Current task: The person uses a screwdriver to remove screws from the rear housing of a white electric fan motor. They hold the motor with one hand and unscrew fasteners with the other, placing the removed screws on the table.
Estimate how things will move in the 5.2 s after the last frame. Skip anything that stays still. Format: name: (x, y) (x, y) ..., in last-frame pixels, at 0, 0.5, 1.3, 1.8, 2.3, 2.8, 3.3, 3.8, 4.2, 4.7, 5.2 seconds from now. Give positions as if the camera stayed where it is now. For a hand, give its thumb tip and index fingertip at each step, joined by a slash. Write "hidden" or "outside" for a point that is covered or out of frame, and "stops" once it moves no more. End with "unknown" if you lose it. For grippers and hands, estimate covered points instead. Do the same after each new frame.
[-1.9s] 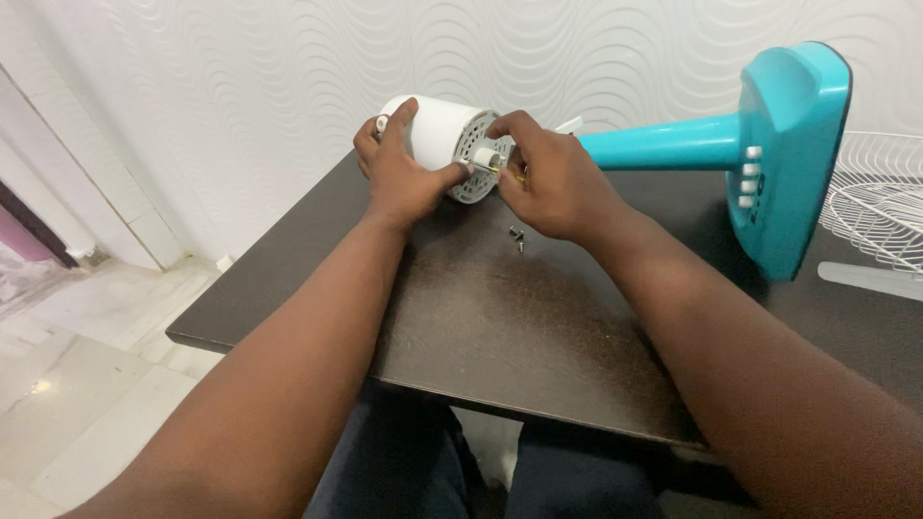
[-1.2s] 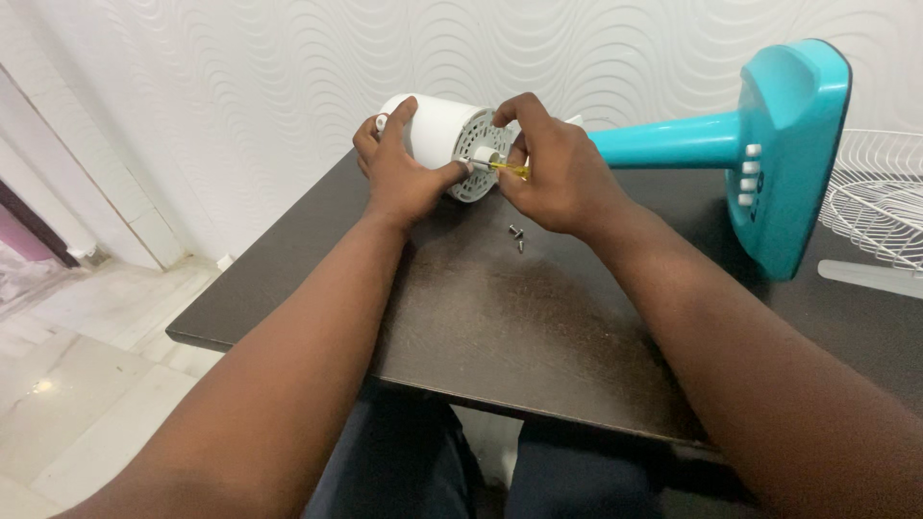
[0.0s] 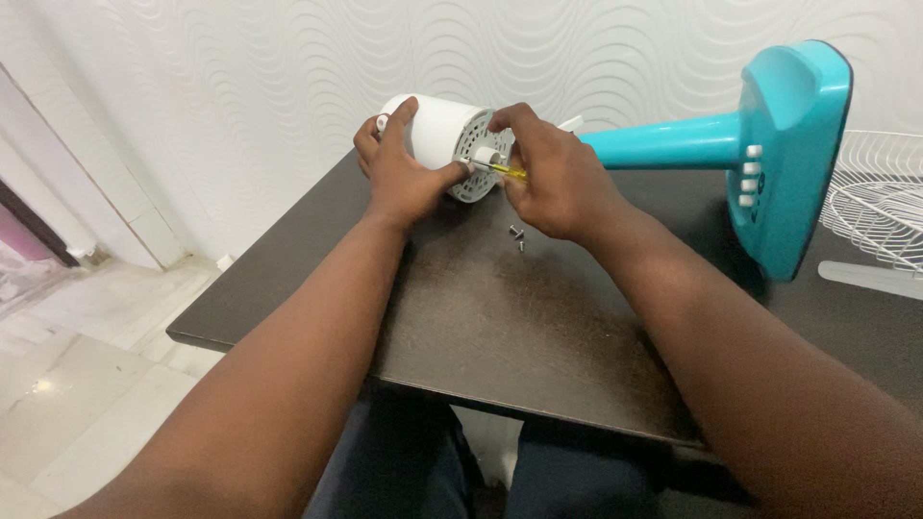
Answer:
right hand: (504, 183)/(497, 125) (503, 173)/(494, 117) (505, 186)/(498, 132) (504, 176)/(507, 157) (495, 173)/(500, 166) (496, 173)/(507, 166) (499, 185)/(503, 167) (497, 167)/(512, 170) (496, 182)/(505, 165) (492, 183)/(503, 170) (489, 175)/(498, 160)

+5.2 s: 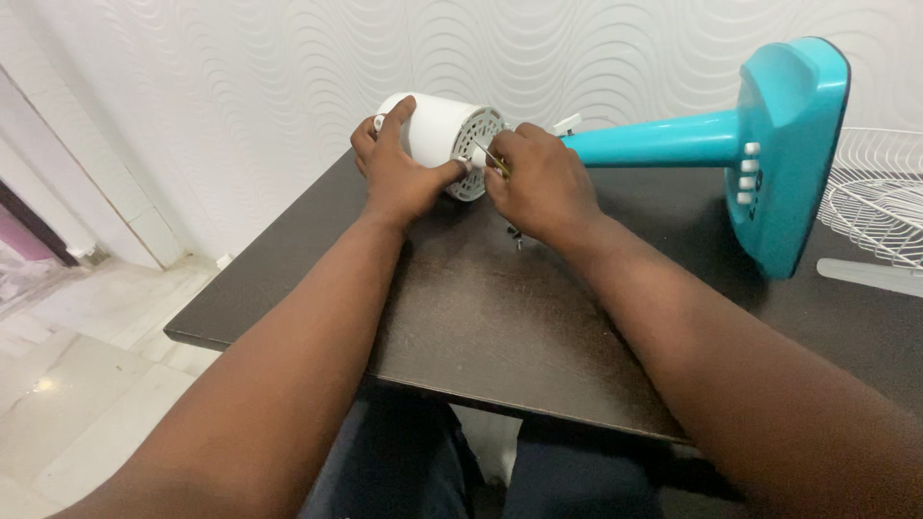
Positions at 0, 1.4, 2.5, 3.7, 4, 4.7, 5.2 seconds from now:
yellow-handled screwdriver: (500, 166) (480, 153) (523, 251) (544, 206) (537, 198) (569, 192) (581, 193)
small silver screw: hidden (467, 220) (467, 220) (509, 264) (495, 261) (495, 261) hidden
left hand: (462, 171)/(408, 103) (455, 155)/(411, 101) (458, 156)/(413, 105) (424, 122)/(394, 100) (414, 117)/(385, 100) (438, 157)/(428, 161) (542, 255)/(549, 233)
right hand: (487, 172)/(496, 157) (477, 170)/(485, 152) (530, 341)/(526, 293) (516, 272)/(519, 231) (513, 256)/(520, 228) (521, 158)/(527, 182) (556, 131)/(545, 170)

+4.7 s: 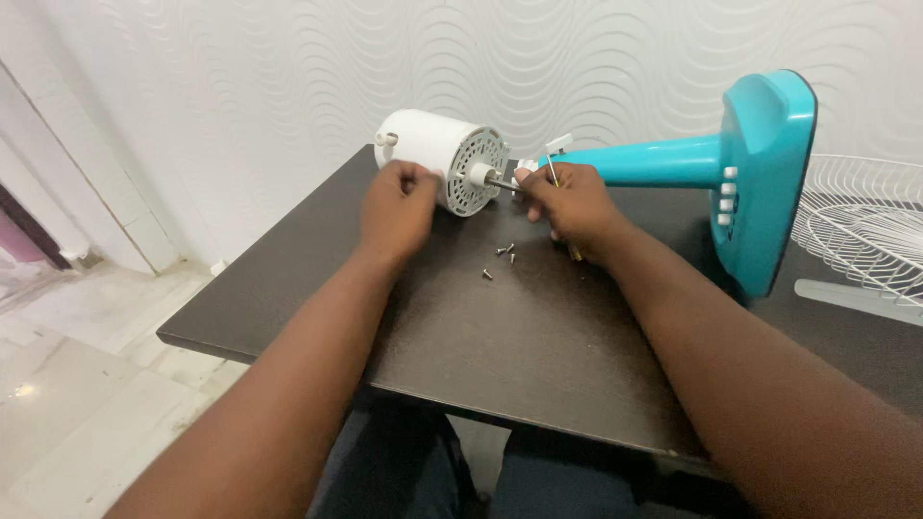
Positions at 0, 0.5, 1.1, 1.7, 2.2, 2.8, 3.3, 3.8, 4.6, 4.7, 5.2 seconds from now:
left hand: (437, 171)/(427, 175) (536, 269)/(544, 248) (440, 265)/(439, 261) (340, 276)/(340, 271) (341, 268)/(334, 253) (372, 263)/(369, 248) (431, 249)/(393, 222) (404, 239)/(364, 220) (480, 165)/(436, 156) (477, 162)/(437, 155) (469, 169)/(434, 163)
right hand: (518, 175)/(523, 198) (552, 150)/(540, 187) (543, 156)/(537, 192) (535, 161)/(533, 195) (533, 162)/(531, 195) (533, 162)/(531, 195) (532, 163)/(530, 194) (524, 166)/(522, 195) (503, 189)/(511, 199) (509, 193)/(515, 203) (508, 196)/(512, 206)

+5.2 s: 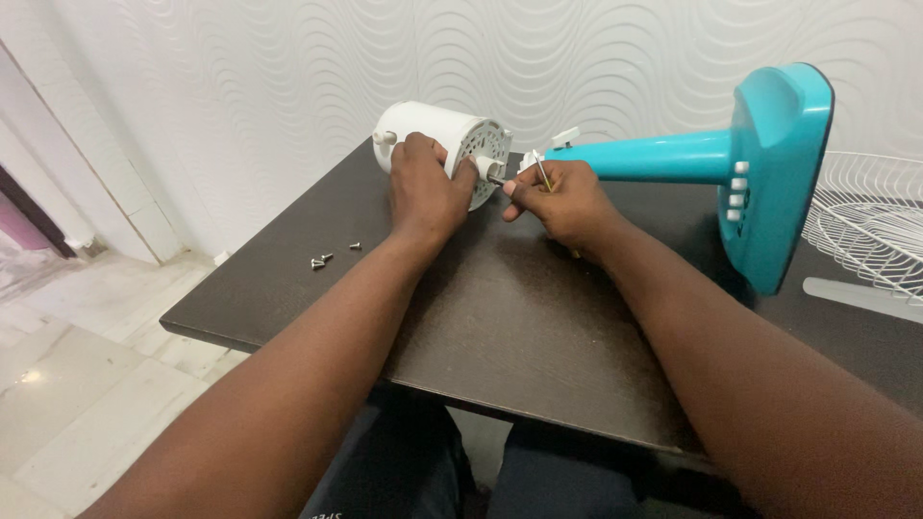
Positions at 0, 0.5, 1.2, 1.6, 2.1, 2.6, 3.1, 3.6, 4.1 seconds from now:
left hand: (471, 163)/(436, 156) (470, 168)/(436, 155) (463, 152)/(425, 142) (457, 158)/(419, 147) (464, 144)/(430, 151) (466, 142)/(432, 156) (460, 141)/(438, 163) (452, 138)/(431, 143) (461, 158)/(438, 143)
right hand: (511, 190)/(515, 200) (505, 187)/(511, 201) (492, 193)/(501, 199) (494, 195)/(503, 202) (496, 193)/(503, 199) (493, 191)/(500, 195) (498, 171)/(507, 181) (506, 176)/(511, 185) (502, 179)/(509, 185)

